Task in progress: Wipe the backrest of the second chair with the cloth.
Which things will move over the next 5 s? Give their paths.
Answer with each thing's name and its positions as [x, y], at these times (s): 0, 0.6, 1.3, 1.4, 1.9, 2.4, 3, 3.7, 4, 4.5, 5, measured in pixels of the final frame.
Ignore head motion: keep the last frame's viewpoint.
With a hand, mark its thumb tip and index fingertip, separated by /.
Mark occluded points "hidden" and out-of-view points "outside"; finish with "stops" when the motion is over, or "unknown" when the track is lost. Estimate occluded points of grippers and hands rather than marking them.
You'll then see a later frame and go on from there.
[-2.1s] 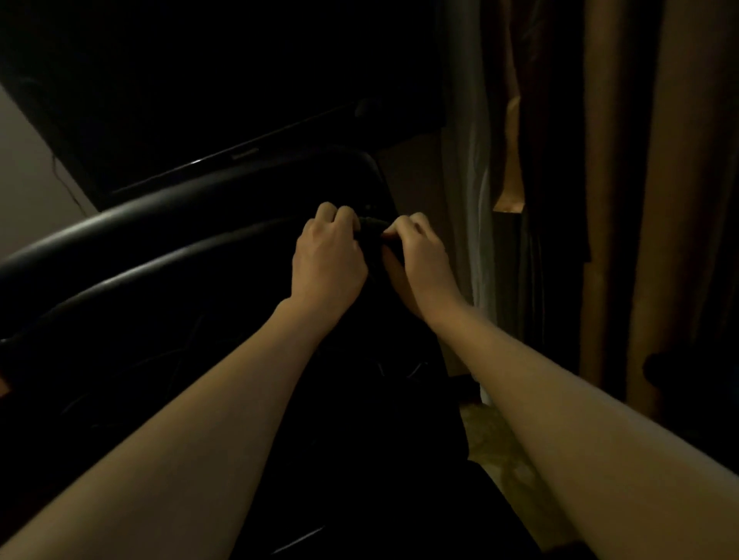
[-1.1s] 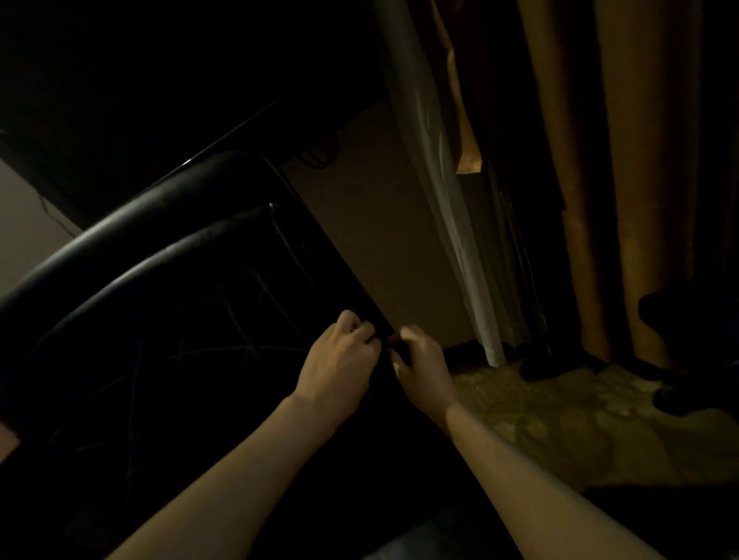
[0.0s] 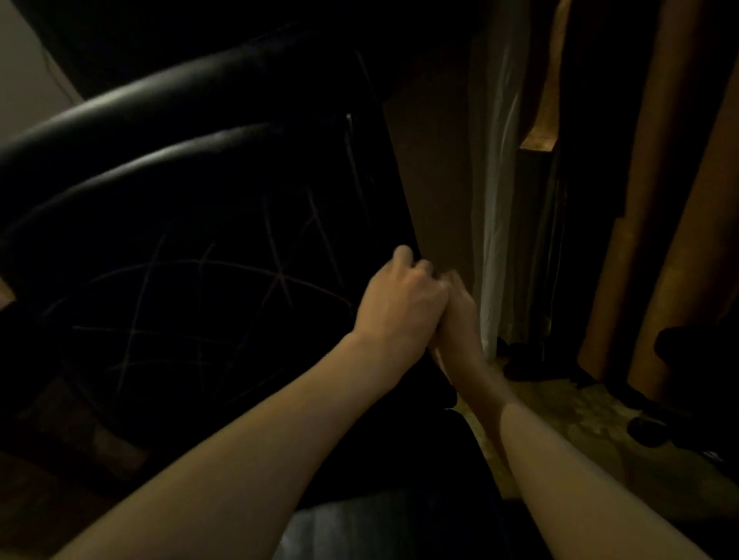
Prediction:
dark green cloth: [440, 278] [357, 235] [97, 340] [71, 344] outside [30, 276] [96, 305] [179, 282] [175, 174] [237, 246] [323, 200]
left hand: [436, 284]/[434, 282] [345, 257]/[366, 244] [90, 355]/[100, 334] [54, 360]/[80, 341] outside [23, 289]/[21, 279] [101, 332]/[90, 312] [172, 307]/[165, 287] [152, 182]/[148, 168] [227, 261]/[230, 241] [308, 212]/[305, 198]
right hand: [422, 307]/[418, 297] [377, 235]/[376, 232] [130, 325]/[128, 313] [111, 333]/[107, 317] [1, 262]/[7, 247] [54, 283]/[48, 264] [125, 311]/[116, 309] [216, 283]/[195, 280] [205, 167]/[193, 153] [272, 254]/[255, 242] [349, 204]/[340, 187]

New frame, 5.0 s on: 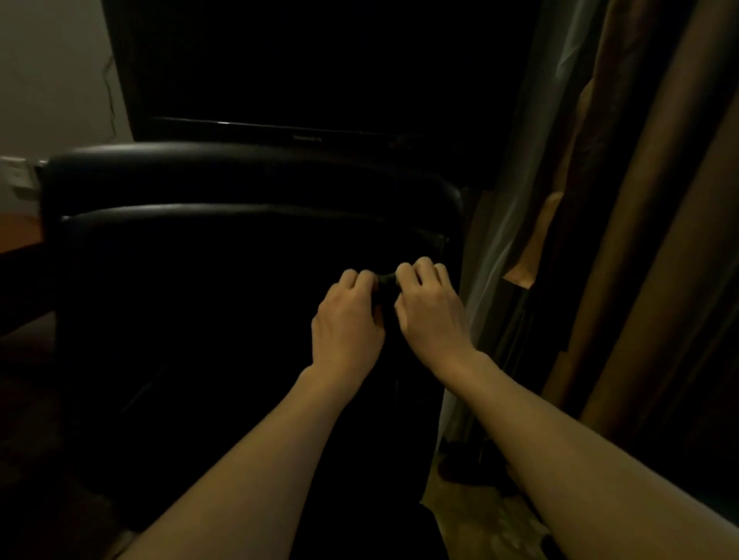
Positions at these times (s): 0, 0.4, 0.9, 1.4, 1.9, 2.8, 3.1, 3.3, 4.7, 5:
dark green cloth: [387, 289] [387, 321] [384, 355] [414, 316] [404, 422] [380, 376] [332, 263] [318, 316] [228, 392] [175, 273]
left hand: [376, 296]/[375, 284] [373, 333]/[374, 309] [372, 378]/[379, 348] [393, 328]/[396, 316] [384, 459]/[391, 431] [360, 405]/[363, 381] [309, 266]/[310, 252] [292, 333]/[296, 313] [208, 409]/[214, 378] [148, 289]/[154, 270]
right hand: [404, 297]/[403, 282] [403, 323]/[401, 318] [403, 360]/[398, 359] [427, 322]/[428, 318] [418, 430]/[416, 431] [395, 380]/[396, 378] [346, 258]/[347, 247] [332, 316]/[333, 306] [247, 419]/[240, 406] [185, 264]/[193, 258]

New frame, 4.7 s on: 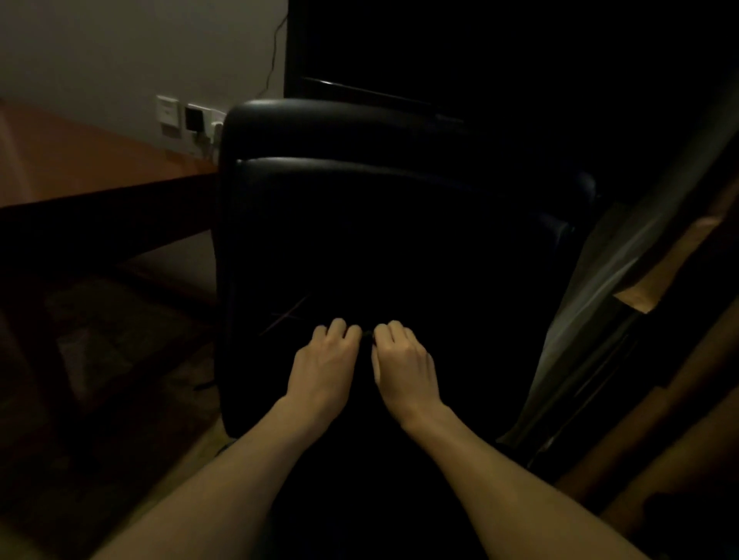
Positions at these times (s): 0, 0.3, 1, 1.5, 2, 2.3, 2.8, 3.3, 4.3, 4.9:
dark green cloth: [367, 339] [354, 225] [304, 283] [260, 282] [259, 325] [262, 358] [291, 372] [320, 381] [395, 375] [416, 403]
left hand: [350, 349]/[357, 324] [333, 234]/[338, 220] [280, 293]/[290, 282] [237, 294]/[246, 281] [252, 353]/[248, 328] [253, 387]/[253, 357] [276, 396]/[277, 375] [302, 392]/[309, 375] [372, 386]/[382, 371] [395, 414]/[405, 401]
right hand: [377, 367]/[377, 353] [364, 219]/[368, 215] [315, 287]/[320, 283] [273, 279]/[279, 277] [270, 325]/[273, 325] [276, 356]/[278, 357] [303, 382]/[306, 385] [333, 388]/[335, 386] [409, 383]/[413, 385] [429, 412]/[433, 412]

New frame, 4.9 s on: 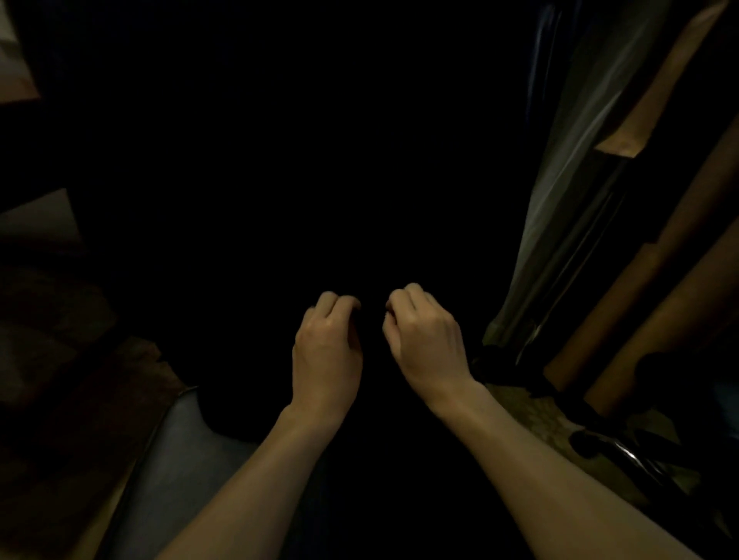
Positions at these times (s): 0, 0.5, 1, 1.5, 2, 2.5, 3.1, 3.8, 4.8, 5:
dark green cloth: [372, 307] [428, 256] [481, 336] [466, 344] [474, 335] [427, 336] [222, 332] [356, 338] [215, 352] [275, 356]
left hand: [348, 326]/[358, 308] [397, 286]/[407, 256] [457, 351]/[463, 335] [460, 353]/[442, 338] [459, 334]/[444, 321] [420, 341]/[413, 331] [199, 343]/[195, 331] [331, 344]/[334, 332] [192, 350]/[196, 344] [241, 352]/[238, 352]
right hand: [389, 314]/[394, 313] [448, 269]/[453, 270] [492, 346]/[494, 342] [474, 343]/[485, 329] [490, 327]/[506, 317] [444, 332]/[447, 322] [240, 328]/[237, 319] [370, 347]/[366, 337] [231, 356]/[231, 349] [292, 362]/[292, 357]

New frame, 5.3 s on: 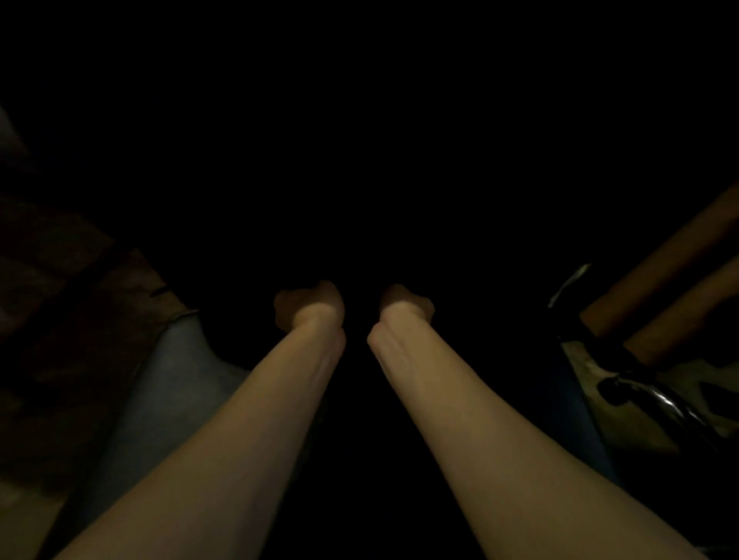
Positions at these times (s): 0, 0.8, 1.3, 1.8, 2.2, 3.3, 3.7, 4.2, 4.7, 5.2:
dark green cloth: [360, 291] [537, 302] [566, 261] outside hidden outside outside outside outside outside
left hand: [317, 287]/[305, 288] [511, 296]/[500, 294] [549, 259]/[532, 254] outside/[701, 53] unknown
right hand: [387, 297]/[386, 294] [559, 299]/[551, 298] [582, 269]/[581, 252] outside unknown

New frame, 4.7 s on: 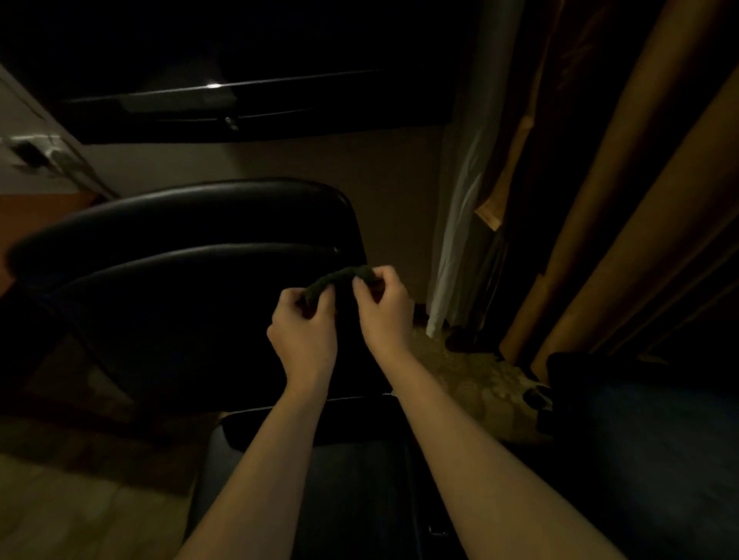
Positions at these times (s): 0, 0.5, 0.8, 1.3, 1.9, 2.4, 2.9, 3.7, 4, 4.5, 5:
dark green cloth: [343, 282] [361, 324] [371, 361] [380, 390] [374, 384] [365, 375] [376, 405] [377, 398] [374, 399] [381, 404] [345, 401]
left hand: [323, 285]/[319, 289] [351, 329]/[344, 324] [367, 367]/[360, 359] [377, 389]/[377, 388] [369, 390]/[372, 388] [359, 385]/[361, 387] [373, 406]/[371, 405] [369, 402]/[370, 401] [364, 402]/[366, 400] [364, 413]/[367, 415] [328, 399]/[326, 403]
right hand: [359, 275]/[360, 279] [372, 323]/[373, 318] [377, 354]/[378, 342] [387, 381]/[386, 372] [378, 372]/[378, 366] [373, 357]/[378, 354] [387, 395]/[384, 379] [384, 381]/[383, 379] [380, 390]/[377, 386] [393, 403]/[395, 399] [358, 405]/[371, 399]

